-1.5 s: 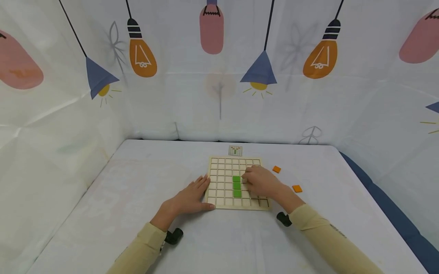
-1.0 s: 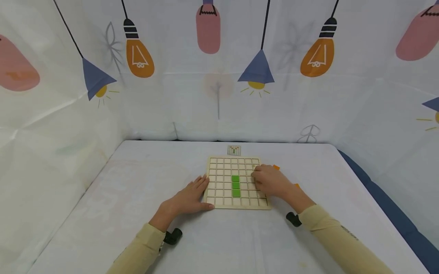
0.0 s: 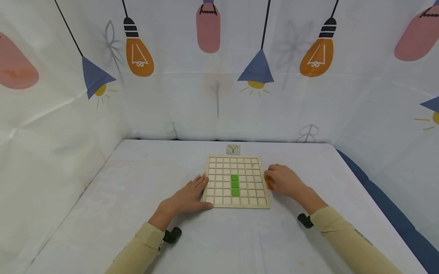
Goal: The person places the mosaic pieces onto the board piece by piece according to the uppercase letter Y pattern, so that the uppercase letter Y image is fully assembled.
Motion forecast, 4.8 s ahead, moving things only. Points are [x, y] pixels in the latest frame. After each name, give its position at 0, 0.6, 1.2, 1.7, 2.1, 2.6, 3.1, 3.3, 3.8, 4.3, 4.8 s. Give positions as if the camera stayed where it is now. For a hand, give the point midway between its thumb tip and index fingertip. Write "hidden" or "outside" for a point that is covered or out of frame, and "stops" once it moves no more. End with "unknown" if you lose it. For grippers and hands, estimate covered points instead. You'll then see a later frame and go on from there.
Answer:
orange square mosaic tile: [270, 178] [269, 177] [270, 177] [269, 177] [268, 177] [266, 175] [261, 173] [259, 171] [253, 171] [246, 171] [241, 169]
right hand: [270, 181] [272, 181] [273, 182] [271, 180] [270, 179] [267, 178] [262, 175] [260, 173] [254, 174] [247, 173] [242, 172]

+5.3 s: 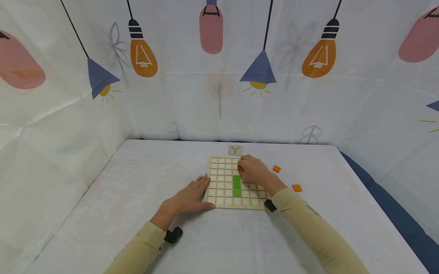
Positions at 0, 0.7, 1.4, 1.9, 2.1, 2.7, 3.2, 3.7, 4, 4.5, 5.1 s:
orange square mosaic tile: [240, 168] [235, 167] [227, 168] [224, 166] stops
right hand: [241, 171] [235, 170] [227, 170] [223, 169] [223, 168] [222, 167] [221, 167] [221, 168] [222, 169] [225, 172] [229, 175]

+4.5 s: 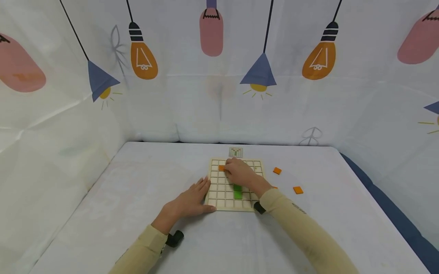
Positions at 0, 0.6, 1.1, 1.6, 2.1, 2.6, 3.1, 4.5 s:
right hand: [226, 174] [229, 177] [236, 179] [244, 180] [252, 182] [262, 184] [268, 187] [277, 191]

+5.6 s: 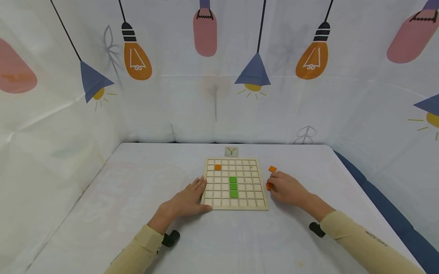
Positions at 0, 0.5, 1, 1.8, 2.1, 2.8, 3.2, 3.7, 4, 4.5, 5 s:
orange square mosaic tile: [269, 186] [266, 184] [262, 182] [254, 178] [251, 176] [247, 175] [243, 176] [239, 174] [235, 173] [231, 172] [228, 172]
right hand: [272, 190] [268, 187] [263, 185] [256, 181] [252, 180] [248, 178] [244, 178] [239, 176] [236, 176] [232, 175] [228, 175]

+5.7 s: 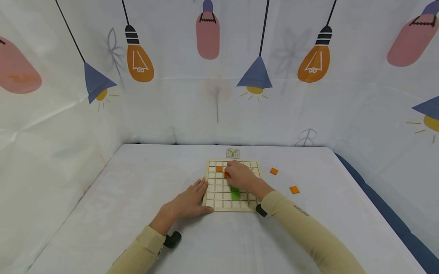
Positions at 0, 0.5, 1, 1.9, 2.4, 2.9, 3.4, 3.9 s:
right hand: [228, 178] [227, 177] [227, 177] [235, 179] [243, 177] [252, 176] [260, 173] [267, 171]

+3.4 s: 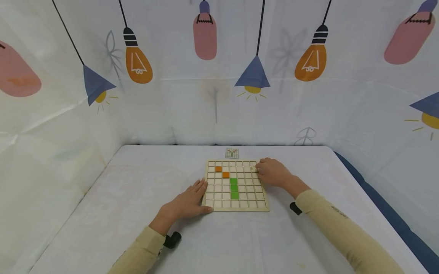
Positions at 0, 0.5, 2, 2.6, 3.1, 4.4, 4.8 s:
orange square mosaic tile: hidden hidden [274, 170] [271, 169] [267, 168] [253, 170] [249, 172]
right hand: [259, 173] [266, 170] [276, 172] [273, 173] [269, 171] [254, 173] [250, 175]

